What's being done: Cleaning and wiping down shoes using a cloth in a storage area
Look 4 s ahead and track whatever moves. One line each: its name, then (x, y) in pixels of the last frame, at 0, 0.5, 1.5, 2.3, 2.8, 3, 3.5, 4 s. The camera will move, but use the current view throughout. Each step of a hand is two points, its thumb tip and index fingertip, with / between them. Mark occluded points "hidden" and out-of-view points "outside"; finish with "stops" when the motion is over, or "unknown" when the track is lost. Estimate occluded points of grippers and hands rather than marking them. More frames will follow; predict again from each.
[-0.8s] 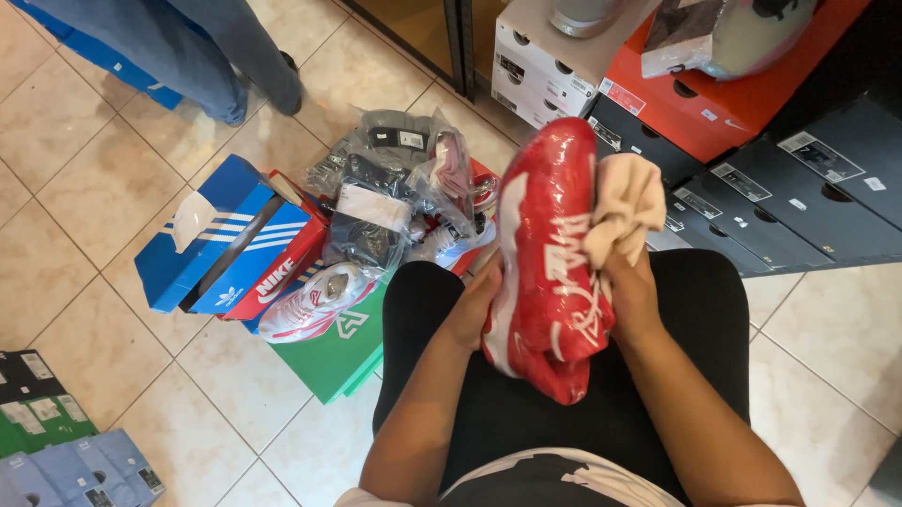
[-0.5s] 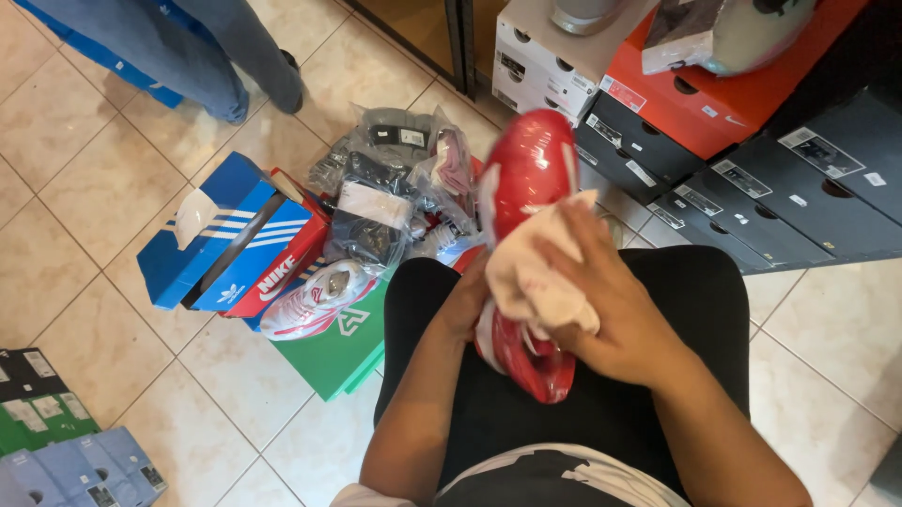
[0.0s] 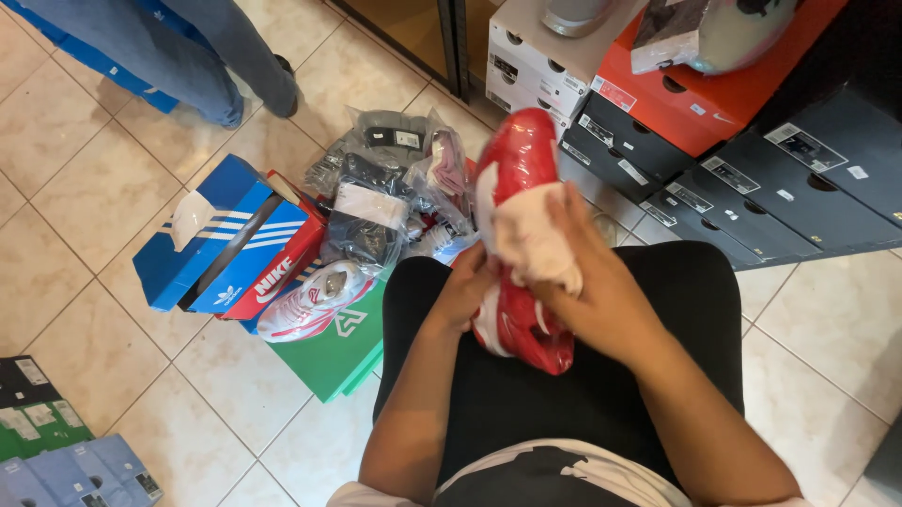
red and white plastic-wrapped sneaker: (519, 242) (548, 287) (536, 242) (542, 237) (536, 259) (536, 287) (463, 282) (331, 272)
beige cleaning cloth: (536, 237) (587, 172) (590, 229) (575, 302) (579, 229) (558, 238) (564, 253) (457, 222)
left hand: (507, 264)/(517, 238) (531, 289)/(536, 254) (516, 264)/(520, 228) (527, 363)/(507, 294) (508, 360)/(483, 292) (431, 282)/(402, 237) (348, 277)/(340, 259) (235, 320)/(235, 309)
right hand: (539, 281)/(551, 197) (557, 215)/(583, 146) (569, 242)/(549, 244) (563, 251)/(537, 241) (537, 253)/(511, 257) (530, 271)/(506, 281) (563, 249)/(548, 256) (424, 212)/(436, 201)

